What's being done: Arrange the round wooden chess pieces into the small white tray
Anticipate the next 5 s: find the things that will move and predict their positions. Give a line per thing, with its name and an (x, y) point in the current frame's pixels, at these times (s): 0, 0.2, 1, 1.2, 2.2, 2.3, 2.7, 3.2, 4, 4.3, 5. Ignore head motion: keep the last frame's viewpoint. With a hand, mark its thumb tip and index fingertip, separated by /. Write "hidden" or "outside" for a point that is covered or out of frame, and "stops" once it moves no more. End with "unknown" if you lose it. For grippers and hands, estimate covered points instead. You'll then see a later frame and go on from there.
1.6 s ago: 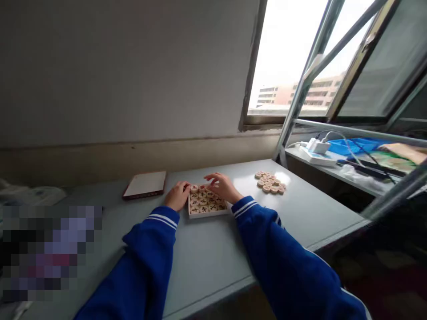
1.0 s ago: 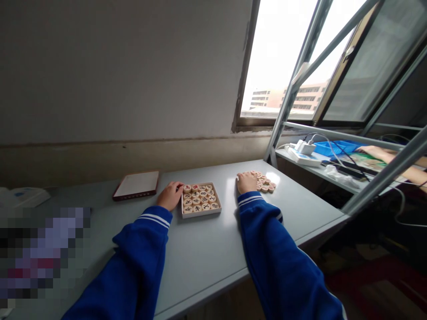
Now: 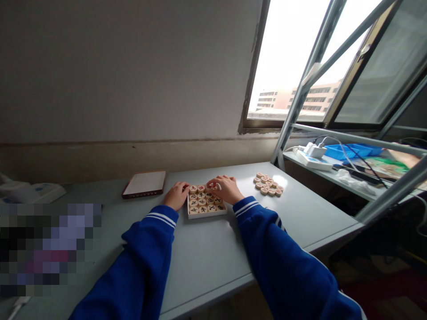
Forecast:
round wooden chess piece: hidden hidden (242, 180) (216, 185) stops
round wooden chess piece: hidden hidden hidden hidden hidden hidden hidden hidden (241, 187) (193, 194) (194, 192)
left hand: (188, 187)/(190, 188) (189, 186)/(191, 188) (188, 186)/(190, 188) (189, 186)/(190, 188) (186, 188)/(188, 186) (184, 189)/(186, 185) (183, 187)/(183, 191) (189, 188)/(186, 197) (190, 194)/(189, 201) (190, 191)/(186, 204) (198, 192)/(189, 203)
right hand: (208, 190)/(208, 186) (209, 190)/(209, 181) (240, 178)/(240, 179) (217, 185)/(215, 180) unknown

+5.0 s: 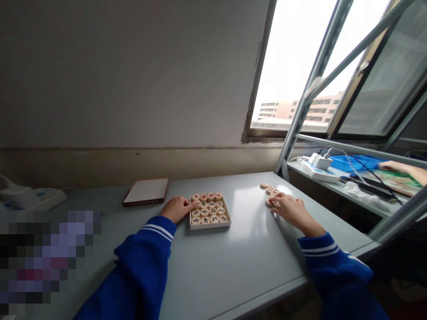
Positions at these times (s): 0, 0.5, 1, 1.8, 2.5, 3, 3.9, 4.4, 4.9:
round wooden chess piece: (269, 203) (264, 203) (202, 201) stops
round wooden chess piece: hidden hidden hidden hidden (259, 206) (224, 190) (213, 198) stops
left hand: (200, 201)/(191, 213) (197, 200)/(191, 211) (198, 200)/(188, 216) (192, 205)/(187, 218) (193, 205)/(192, 215) stops
right hand: (271, 205)/(268, 201) (264, 202)/(266, 203) (205, 205)/(206, 202) (217, 199)/(216, 201) (259, 205)/(262, 204) (223, 193)/(227, 191) (214, 199)/(218, 197) (239, 187)/(238, 187) (250, 196)/(250, 195)

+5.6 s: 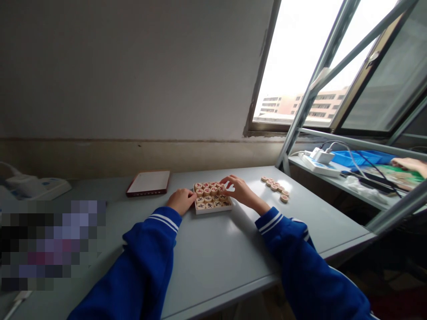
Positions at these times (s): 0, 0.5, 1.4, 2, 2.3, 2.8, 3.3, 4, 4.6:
round wooden chess piece: hidden hidden (245, 190) (200, 197) stops
round wooden chess piece: hidden hidden hidden hidden (247, 187) (208, 194) stops
round wooden chess piece: hidden hidden hidden hidden hidden hidden hidden (273, 187) (216, 195)
right hand: (223, 190)/(221, 184) (263, 185)/(263, 182) (242, 188)/(243, 188) (224, 184)/(223, 178) (246, 186)/(244, 185) (209, 199)/(206, 191) (212, 198)/(211, 194) (272, 188)/(270, 188) (216, 197)/(215, 194)

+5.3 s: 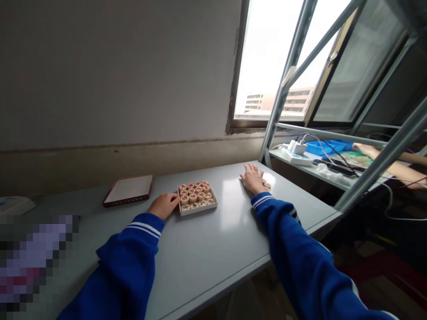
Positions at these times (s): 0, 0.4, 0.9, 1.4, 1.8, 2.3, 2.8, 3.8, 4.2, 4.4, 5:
round wooden chess piece: (233, 178) (224, 181) (210, 193) stops
round wooden chess piece: hidden hidden hidden hidden (236, 183) (186, 203) stops
round wooden chess piece: hidden hidden hidden hidden hidden (236, 188) (222, 193) (195, 204) stops
round wooden chess piece: hidden hidden hidden hidden hidden (240, 198) (240, 198) (240, 198) (240, 198) (239, 199) (201, 202)
left hand: (180, 197)/(180, 205) (180, 197)/(180, 205) (180, 197)/(180, 205) (180, 197)/(180, 205) (180, 198)/(180, 206) (181, 197)/(181, 206) (181, 197)/(177, 211) (181, 205)/(172, 215) stops
right hand: (241, 175)/(241, 168) (223, 183)/(222, 182) (209, 197)/(206, 190) (253, 179)/(254, 174) (236, 182)/(233, 182) (186, 208)/(184, 200) (227, 185)/(228, 181) (196, 206)/(193, 201) (235, 198)/(235, 193) (237, 200)/(233, 197) (207, 201)/(203, 196)

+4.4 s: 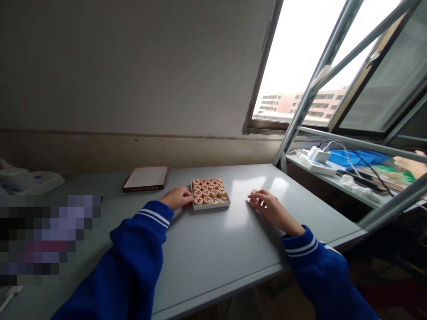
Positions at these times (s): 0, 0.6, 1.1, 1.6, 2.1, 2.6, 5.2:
red and yellow box lid with white inside: (145, 178) (145, 178) (145, 178) (145, 178) (146, 177) (217, 188) (211, 192)
round wooden chess piece: (254, 201) (216, 198) stops
round wooden chess piece: (254, 192) (254, 192) (239, 194) (225, 197) (222, 201) stops
left hand: (194, 199)/(186, 208) (195, 199)/(186, 208) (194, 199)/(187, 208) (195, 198)/(188, 208) (167, 186)/(164, 177) (199, 156)/(200, 164) (185, 176)/(183, 172)
right hand: (250, 201)/(247, 198) (221, 198)/(217, 193) (245, 191)/(243, 188) (225, 200)/(224, 191) (230, 197)/(226, 194) (240, 184)/(240, 166) unknown

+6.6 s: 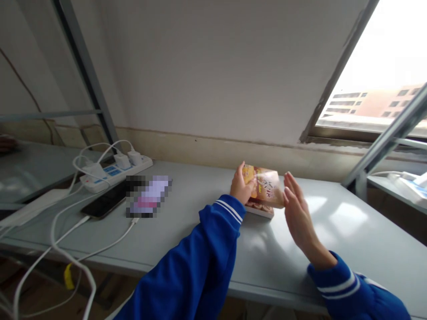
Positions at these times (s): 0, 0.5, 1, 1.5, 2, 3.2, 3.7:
red and yellow box lid with white inside: (263, 187) (215, 167) (187, 171) stops
round wooden chess piece: hidden (263, 187) (262, 189) (275, 182) hidden hidden (280, 186)
round wooden chess piece: hidden (263, 192) (263, 192) (263, 192) (263, 192) (271, 194) (283, 192)
left hand: (253, 178)/(244, 162) (228, 172)/(240, 163) (238, 181)/(245, 177) (236, 183)/(243, 180) (238, 183)/(244, 183) stops
right hand: (286, 188)/(287, 172) (265, 185)/(262, 179) (263, 188)/(259, 188) (275, 181)/(276, 179) (267, 185)/(264, 183) (267, 196)/(267, 194) (277, 194)/(280, 193)

